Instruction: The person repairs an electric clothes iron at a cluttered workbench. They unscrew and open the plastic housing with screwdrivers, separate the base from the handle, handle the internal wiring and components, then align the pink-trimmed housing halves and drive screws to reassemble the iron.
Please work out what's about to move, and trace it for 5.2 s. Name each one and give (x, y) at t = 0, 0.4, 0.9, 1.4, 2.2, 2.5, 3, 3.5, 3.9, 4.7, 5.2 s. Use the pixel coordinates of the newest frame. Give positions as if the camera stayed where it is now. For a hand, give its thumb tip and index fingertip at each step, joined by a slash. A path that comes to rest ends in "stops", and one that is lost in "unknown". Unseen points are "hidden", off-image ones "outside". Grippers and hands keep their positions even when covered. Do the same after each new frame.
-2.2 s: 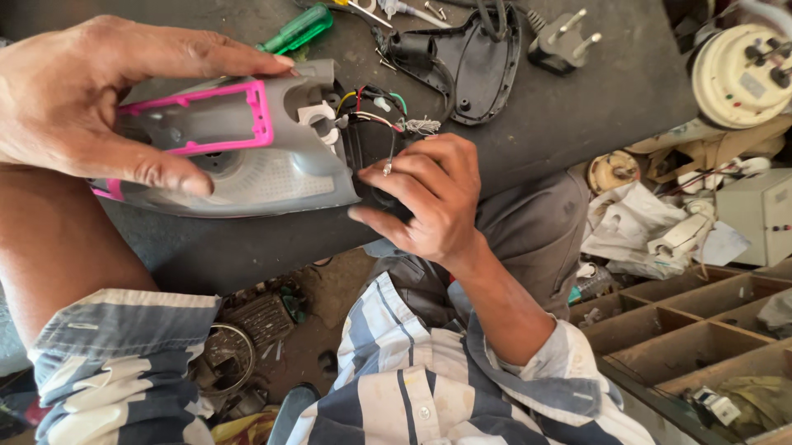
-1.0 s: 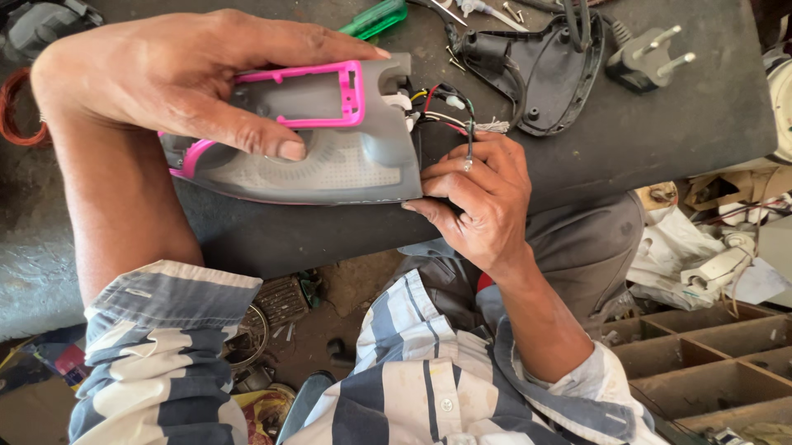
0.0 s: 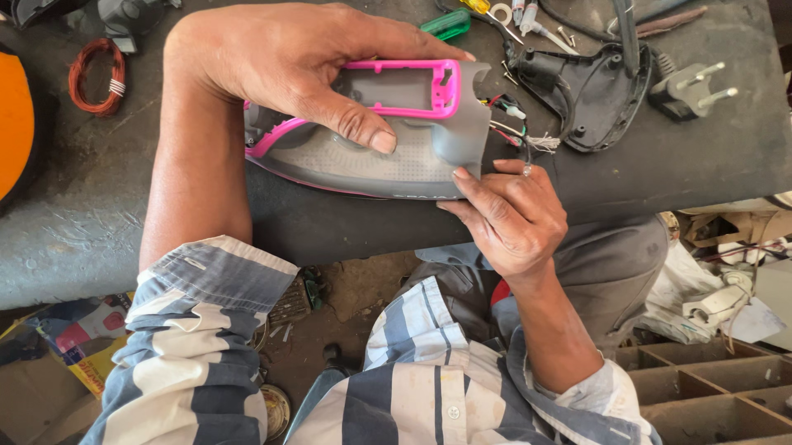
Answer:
grey iron with pink trim: (369, 138) (372, 124) (401, 114) (420, 96) (411, 98) (395, 109) (381, 122) (372, 127) (370, 111) (368, 127) (368, 130)
left hand: (387, 156)/(456, 57) (376, 153)/(453, 45) (366, 145)/(438, 29) (388, 135)/(450, 19) (384, 144)/(464, 19) (387, 142)/(457, 26) (384, 145)/(450, 37) (392, 130)/(440, 41) (391, 88)/(423, 20) (402, 127)/(431, 37) (398, 136)/(437, 44)
right hand: (440, 204)/(458, 171) (438, 203)/(469, 174) (452, 195)/(482, 169) (472, 181)/(487, 161) (460, 189)/(499, 163) (451, 195)/(489, 180) (444, 202)/(478, 181) (448, 203)/(477, 183) (448, 192)/(484, 174) (405, 191)/(400, 159) (402, 192)/(397, 164)

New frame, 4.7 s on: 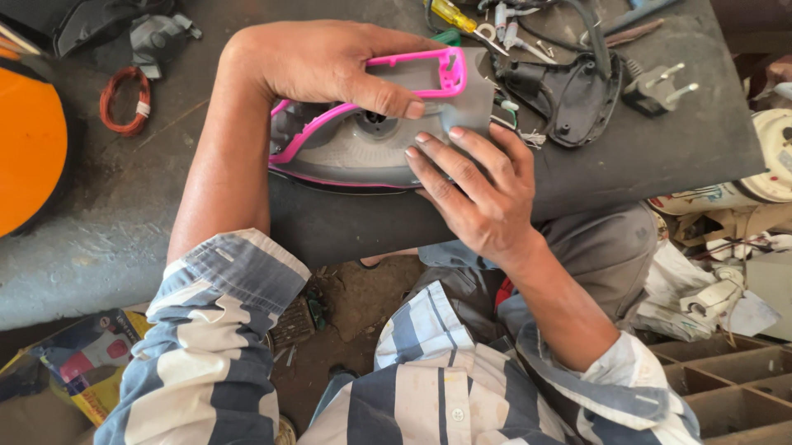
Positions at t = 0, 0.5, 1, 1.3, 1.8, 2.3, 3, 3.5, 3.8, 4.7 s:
grey iron with pink trim: (381, 126) (381, 129) (380, 127) (377, 124) (378, 123) (380, 116) (392, 114) (383, 101) stops
green-handled screwdriver: (445, 38) (445, 38) (445, 38) (445, 38) (445, 38) (445, 38) (445, 38) (445, 38) (445, 38) outside
left hand: (414, 121)/(431, 49) (411, 129)/(436, 54) (410, 121)/(432, 39) (393, 91)/(415, 36) (382, 92)/(405, 30) (360, 95)/(395, 20) (372, 104)/(417, 6) (375, 102)/(420, 1) (371, 100)/outside (374, 109)/(415, 1)
right hand: (416, 184)/(411, 152) (413, 185)/(408, 159) (409, 185)/(405, 159) (411, 184)/(405, 157) (405, 180)/(405, 158) (435, 161)/(439, 142) (459, 140)/(463, 115) outside outside (462, 38)/(434, 5)

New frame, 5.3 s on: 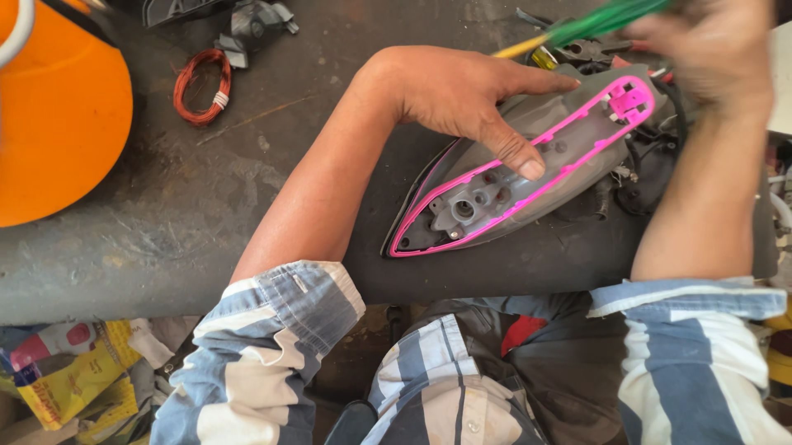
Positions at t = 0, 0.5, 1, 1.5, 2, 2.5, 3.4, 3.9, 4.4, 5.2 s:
grey iron with pink trim: (517, 167) (510, 171) (514, 177) (519, 173) (523, 174) (519, 177) (513, 177) (508, 181) (490, 189) (515, 168)
green-handled screwdriver: (575, 30) (624, 125) (709, 290) (515, 262) (465, 260) (528, 286) (679, 239) (673, 248) (608, 242) (545, 286)
left hand: (532, 185)/(568, 77) (535, 181)/(570, 88) (570, 141)/(551, 136) (600, 122)/(556, 124) (596, 125)/(563, 118) (590, 127)/(576, 124) (592, 126)/(569, 127) (593, 127)/(573, 130) (593, 141)/(582, 133) (591, 128)/(560, 133)

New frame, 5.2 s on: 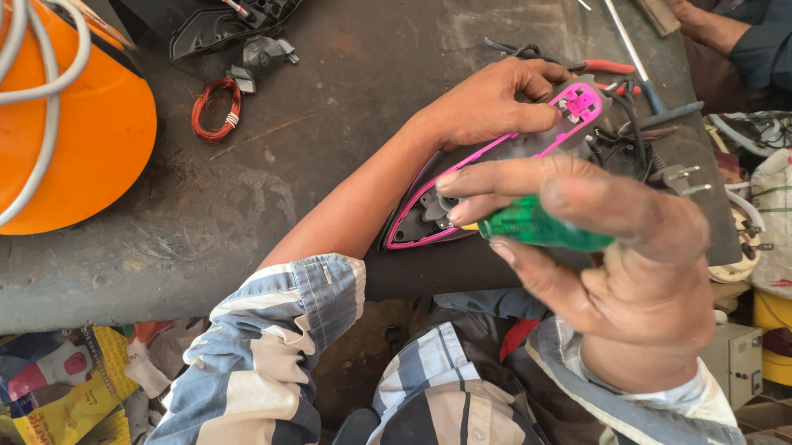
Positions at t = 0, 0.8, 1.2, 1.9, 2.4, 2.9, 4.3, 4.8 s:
grey iron with pink trim: (493, 163) (492, 164) (486, 167) (482, 175) (492, 170) stops
green-handled screwdriver: (514, 224) (502, 223) (499, 214) (491, 235) (520, 209) (510, 214) (606, 176) (590, 196)
left hand: (550, 123)/(527, 132) (550, 122)/(532, 133) (553, 123)/(530, 135) (552, 120)/(525, 131) (559, 116)/(527, 126) stops
right hand: (494, 244)/(525, 161) (480, 253)/(530, 155) (481, 253)/(525, 156) (469, 264)/(506, 201) (504, 217)/(537, 150) (503, 222)/(506, 178) (647, 175)/(664, 157) (628, 201)/(636, 181)

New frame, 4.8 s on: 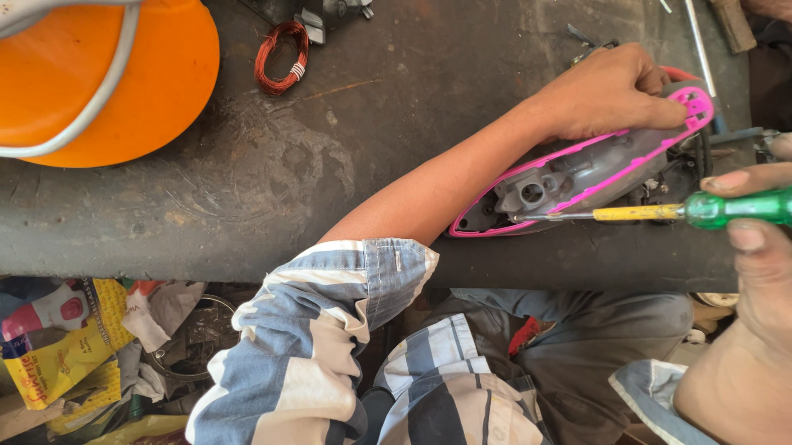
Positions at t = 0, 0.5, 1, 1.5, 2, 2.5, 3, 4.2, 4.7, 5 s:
green-handled screwdriver: (687, 211) (697, 193) (694, 190) (689, 183) (684, 165) (679, 163) (676, 165) (665, 178) (669, 196) (666, 188)
left hand: (672, 116)/(613, 121) (668, 122)/(615, 124) (666, 124)/(617, 125) (664, 125)/(618, 129) (662, 128)/(625, 132) (664, 126)/(626, 131) (660, 128)/(634, 131) (662, 130)/(654, 116) (661, 128)/(658, 105) (661, 127)/(636, 127)
right hand: (737, 223)/(744, 202) (747, 194)/(769, 164) (747, 195)/(762, 179) (742, 183)/(757, 167) (739, 162)/(747, 135) (722, 158)/(727, 152) (725, 154)/(726, 142) (713, 181)/(714, 160) (703, 194)/(706, 171) (781, 169)/(720, 149)

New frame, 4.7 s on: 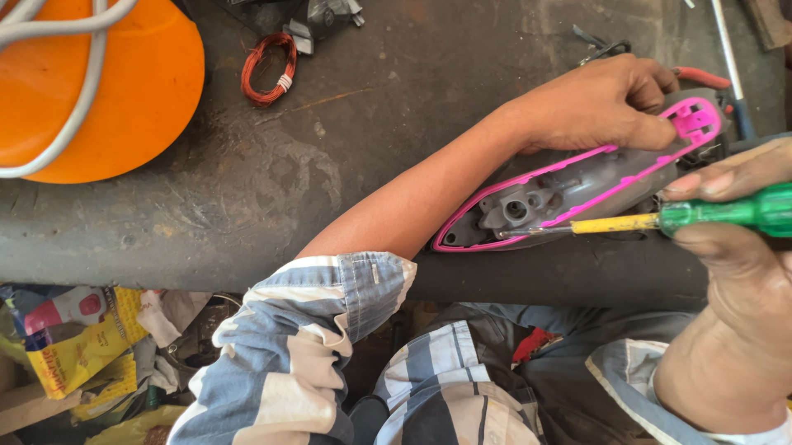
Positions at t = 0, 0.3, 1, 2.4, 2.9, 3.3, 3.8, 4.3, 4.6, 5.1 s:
green-handled screwdriver: (662, 220) (661, 211) (660, 210) (661, 206) (665, 192) (689, 198) (698, 194) (680, 199) (676, 204) (681, 184)
left hand: (660, 143)/(662, 116) (660, 142)/(636, 139) (662, 142)/(630, 144) (662, 146)/(665, 107) (664, 145)/(631, 149) (664, 146)/(638, 144) (656, 148)/(621, 140) (653, 147)/(624, 136) (657, 144)/(628, 144) (664, 150)/(629, 144)
right hand: (697, 220)/(705, 193) (785, 197)/(721, 169) (764, 207)/(742, 191) (721, 190)/(711, 186) (775, 202)/(732, 149) (733, 207)/outside (721, 201)/outside (760, 214)/(714, 150) (706, 230)/(715, 176) (711, 194)/(735, 104)

